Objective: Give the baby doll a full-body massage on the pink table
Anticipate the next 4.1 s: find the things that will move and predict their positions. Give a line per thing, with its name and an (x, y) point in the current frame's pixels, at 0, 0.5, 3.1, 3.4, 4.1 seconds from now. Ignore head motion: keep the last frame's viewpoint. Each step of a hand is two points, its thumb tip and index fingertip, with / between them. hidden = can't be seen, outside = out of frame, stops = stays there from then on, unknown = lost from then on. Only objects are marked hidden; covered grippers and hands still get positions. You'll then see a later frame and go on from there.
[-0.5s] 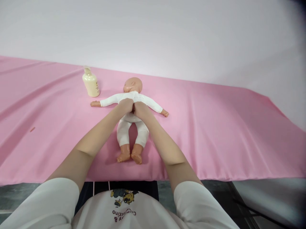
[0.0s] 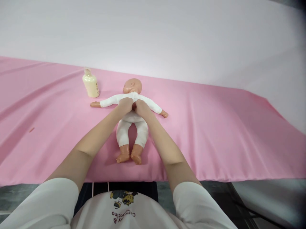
right hand: (134, 107)/(132, 109) (137, 103)/(135, 103) (141, 107)/(138, 106) (142, 105)/(138, 106) (141, 100)/(137, 101)

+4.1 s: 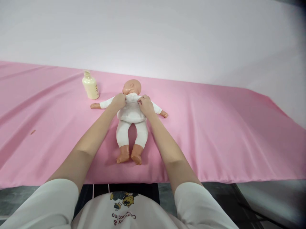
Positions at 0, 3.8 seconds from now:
left hand: (125, 102)/(125, 101) (132, 104)/(132, 104)

